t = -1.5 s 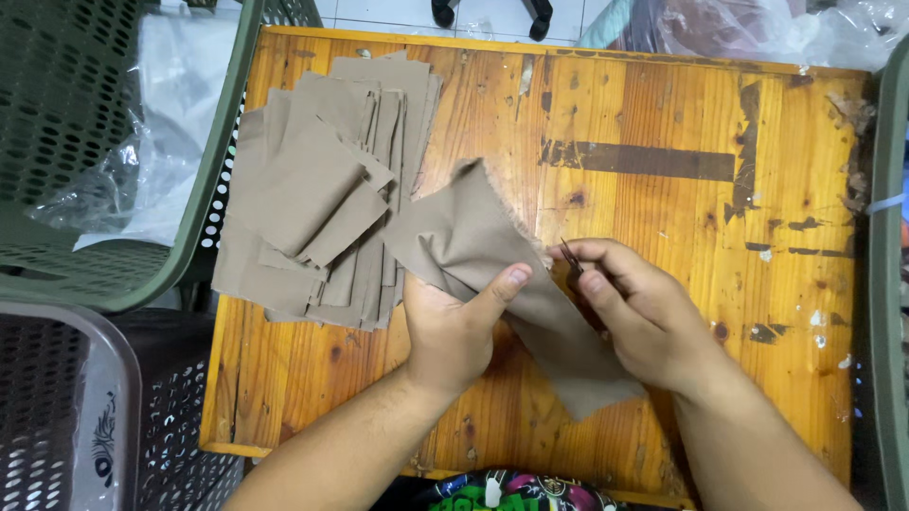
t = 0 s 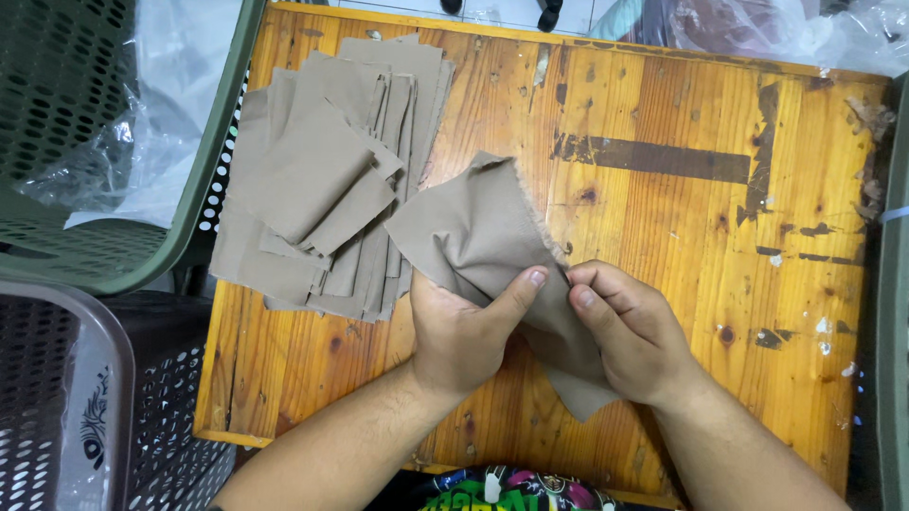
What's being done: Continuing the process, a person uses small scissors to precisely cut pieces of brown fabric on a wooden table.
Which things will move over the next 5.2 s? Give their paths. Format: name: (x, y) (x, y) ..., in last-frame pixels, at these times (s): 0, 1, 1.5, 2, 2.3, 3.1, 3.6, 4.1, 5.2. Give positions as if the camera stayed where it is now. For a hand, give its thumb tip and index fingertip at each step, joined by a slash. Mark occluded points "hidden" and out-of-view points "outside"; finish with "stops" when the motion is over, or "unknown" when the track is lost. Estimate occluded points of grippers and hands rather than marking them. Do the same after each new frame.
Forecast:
left hand: (549, 267)/(492, 209) (551, 272)/(490, 206) (558, 272)/(495, 204) (558, 272)/(495, 204) (550, 265)/(490, 203) (556, 275)/(502, 213) (556, 278)/(498, 217) (544, 272)/(505, 227) (534, 271)/(497, 203)
right hand: (585, 285)/(556, 299) (589, 284)/(552, 294) (587, 282)/(556, 299) (587, 281)/(559, 299) (585, 284)/(550, 298) (590, 284)/(558, 301) (583, 284)/(558, 303) (579, 286)/(547, 306) (573, 299)/(580, 341)

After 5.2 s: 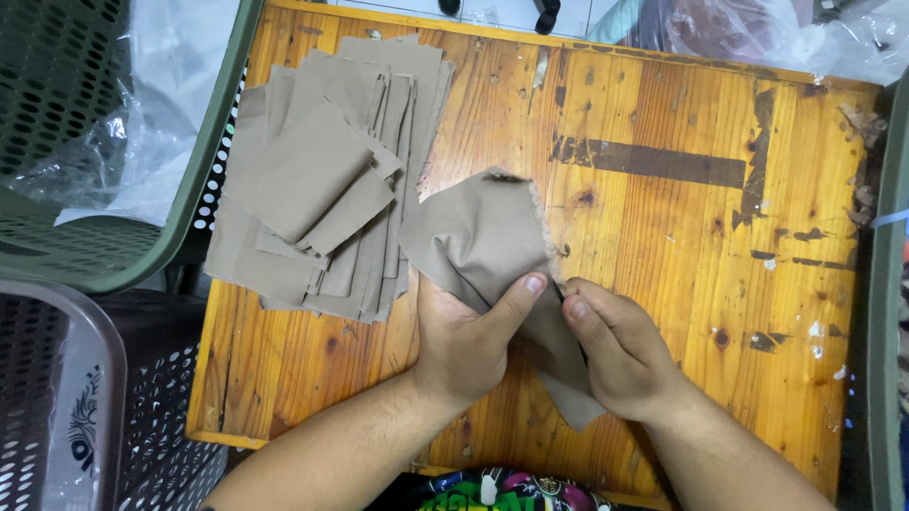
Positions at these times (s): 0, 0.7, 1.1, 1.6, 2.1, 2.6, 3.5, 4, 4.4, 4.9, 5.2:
small black scissors: (561, 297) (559, 297) (563, 301) (564, 300) (560, 300) (573, 281) (564, 290) stops
left hand: (536, 273)/(499, 204) (538, 275)/(519, 230) (535, 276)/(503, 219) (539, 278)/(508, 224) (535, 277)/(502, 230) (522, 259)/(473, 206) (532, 268)/(481, 212) (539, 271)/(494, 222) (551, 277)/(493, 219) (561, 278)/(512, 222) (556, 278)/(507, 222)
right hand: (573, 301)/(579, 343) (571, 300)/(569, 338) (574, 303)/(572, 344) (573, 301)/(572, 338) (571, 304)/(559, 335) (584, 287)/(556, 276) (575, 296)/(568, 311) (575, 295)/(570, 310) (580, 290)/(564, 300) stops

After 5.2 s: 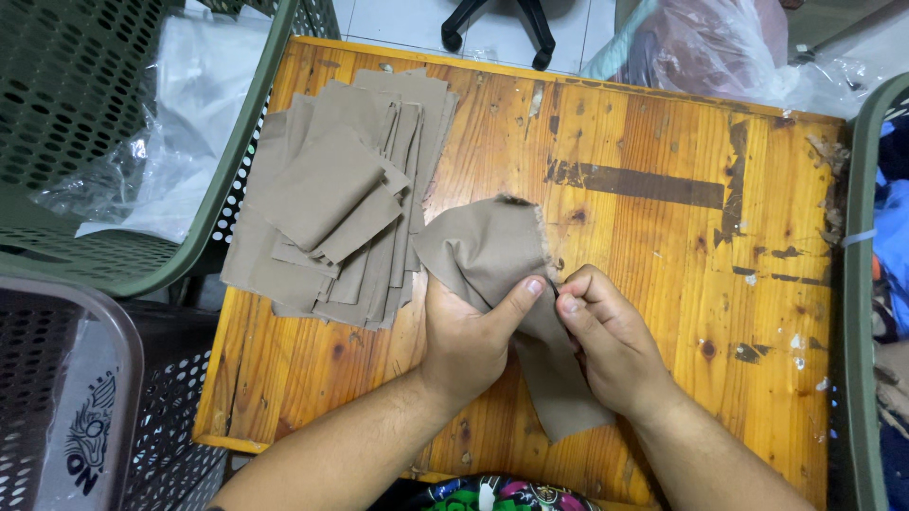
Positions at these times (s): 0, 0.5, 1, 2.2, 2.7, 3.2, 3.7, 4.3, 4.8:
brown fabric piece: (506, 274) (505, 275) (510, 279) (507, 277) (529, 305) (536, 313) (526, 308) (530, 313) (535, 317)
small black scissors: (557, 295) (556, 295) (557, 294) (559, 300) (602, 295) (604, 291) (591, 299) (554, 292) (554, 291)
left hand: (549, 280)/(504, 231) (558, 284)/(515, 236) (561, 285)/(519, 236) (557, 287)/(511, 233) (534, 275)/(508, 224) (528, 281)/(509, 234) (519, 274)/(516, 256) (539, 272)/(527, 256) (550, 269)/(541, 266)
right hand: (568, 297)/(560, 306) (567, 300)/(554, 306) (575, 297)/(560, 305) (571, 300)/(556, 306) (554, 310)/(569, 304) (556, 303)/(564, 294) (546, 314)/(554, 308) (565, 293)/(548, 304) (562, 297)/(546, 300)

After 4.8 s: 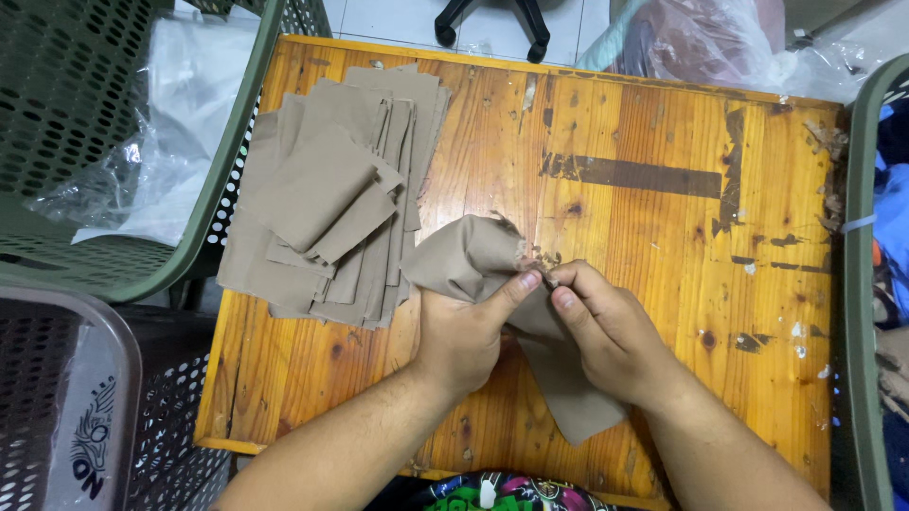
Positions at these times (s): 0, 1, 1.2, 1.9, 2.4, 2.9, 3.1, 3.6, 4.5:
small black scissors: (551, 285) (555, 282) (551, 283) (564, 283) (557, 288) (552, 284) (553, 283) (556, 285) (606, 287)
left hand: (546, 264)/(537, 261) (542, 270)/(532, 250) (523, 259)/(507, 226) (549, 254)/(526, 237) (542, 263)/(531, 246) (545, 263)/(539, 257) (557, 266)/(541, 257) (559, 269)/(541, 257) (497, 244)/(487, 216)
right hand: (560, 292)/(543, 295) (568, 281)/(547, 292) (562, 288)/(547, 297) (580, 284)/(550, 309) (568, 287)/(541, 313) (563, 286)/(545, 301) (564, 288)/(545, 304) (565, 287)/(552, 314) (558, 292)/(561, 283)

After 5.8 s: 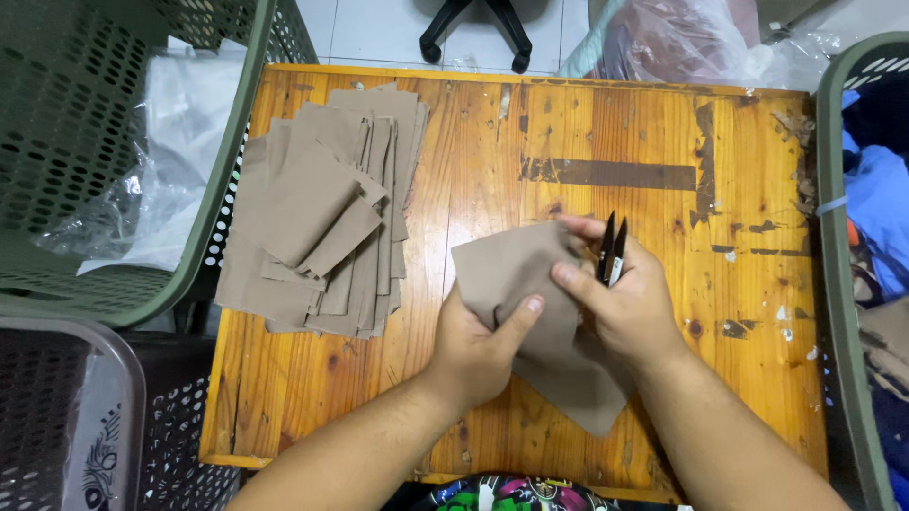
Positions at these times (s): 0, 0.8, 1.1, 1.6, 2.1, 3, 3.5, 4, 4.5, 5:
brown fabric piece: (548, 315) (534, 302) (544, 327) (538, 326) (531, 320) (524, 327) stops
small black scissors: (612, 253) (626, 249) (616, 276) (605, 270) (561, 264) (555, 284) (554, 285) (557, 287) (557, 289) (558, 280)
left hand: (553, 306)/(532, 260) (487, 250)/(514, 250) (538, 297)/(535, 267) (523, 275)/(499, 268) (517, 270)/(491, 238) (513, 275)/(486, 248) (514, 274)/(479, 256) (519, 276)/(478, 254) stops
right hand: (547, 269)/(566, 216) (565, 257)/(580, 217) (558, 287)/(566, 251) (550, 283)/(552, 246) (568, 272)/(562, 251) (543, 288)/(546, 272) (540, 291)/(544, 277) (542, 290)/(542, 280) (541, 292)/(541, 280) (554, 285)/(551, 277)

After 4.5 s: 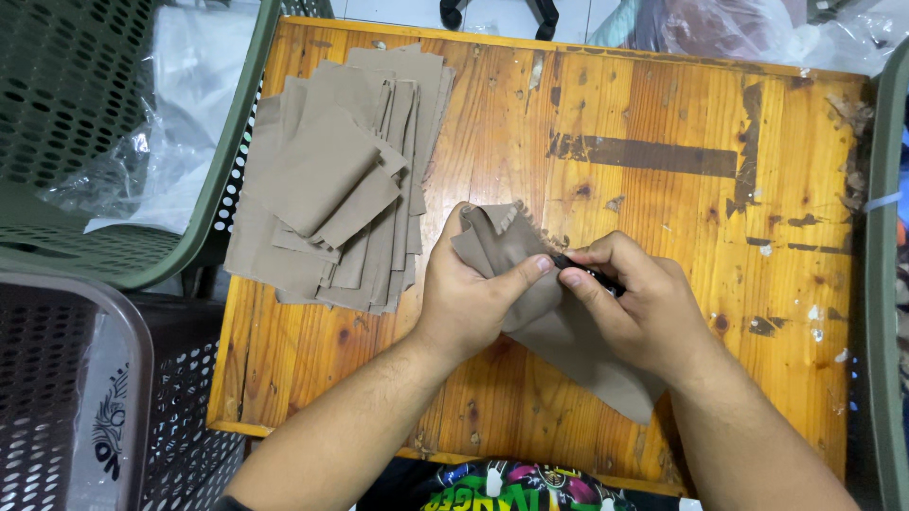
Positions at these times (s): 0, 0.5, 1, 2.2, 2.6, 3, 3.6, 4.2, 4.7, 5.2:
left hand: (559, 257)/(510, 236) (554, 254)/(513, 237) (558, 251)/(511, 242) (543, 250)/(540, 246) (539, 247)/(539, 246) (545, 247)/(547, 252) (543, 252)/(544, 263) stops

